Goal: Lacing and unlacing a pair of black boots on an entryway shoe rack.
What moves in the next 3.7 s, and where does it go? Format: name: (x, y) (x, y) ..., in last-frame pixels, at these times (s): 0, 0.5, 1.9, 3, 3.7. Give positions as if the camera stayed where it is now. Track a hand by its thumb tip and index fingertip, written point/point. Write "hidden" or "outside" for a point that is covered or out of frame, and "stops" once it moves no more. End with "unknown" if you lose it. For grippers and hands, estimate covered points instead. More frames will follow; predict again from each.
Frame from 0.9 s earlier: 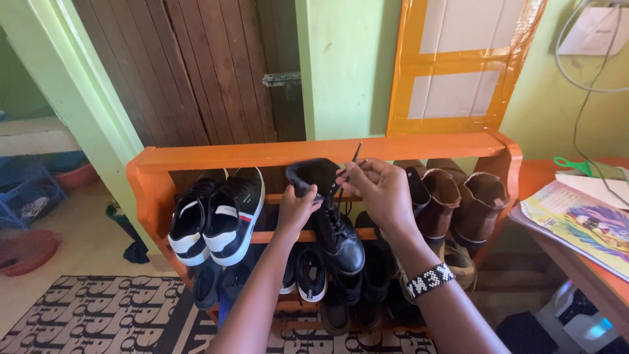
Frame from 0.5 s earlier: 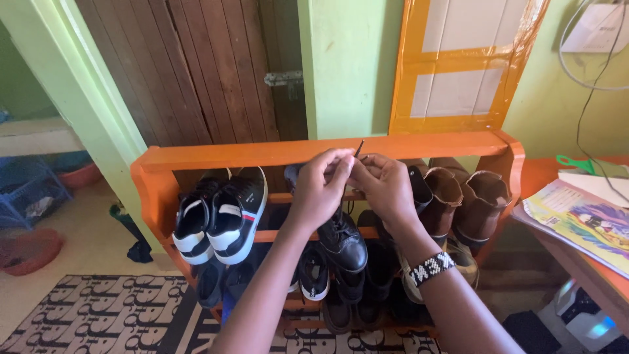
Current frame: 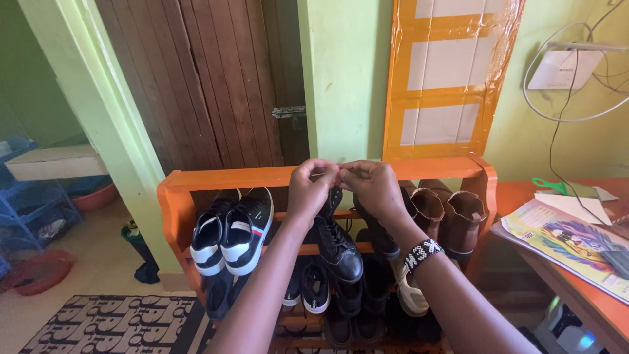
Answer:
black shoelace: (336, 185) (345, 221) (343, 226) stops
left hand: (334, 168)/(336, 170) (286, 205)/(291, 205) (338, 218)/(326, 221) (333, 221)/(313, 215) (341, 233)/(328, 230)
right hand: (342, 173)/(339, 171) (393, 193)/(394, 190) (347, 222)/(344, 221) (352, 232)/(351, 230) (350, 231)/(348, 229)

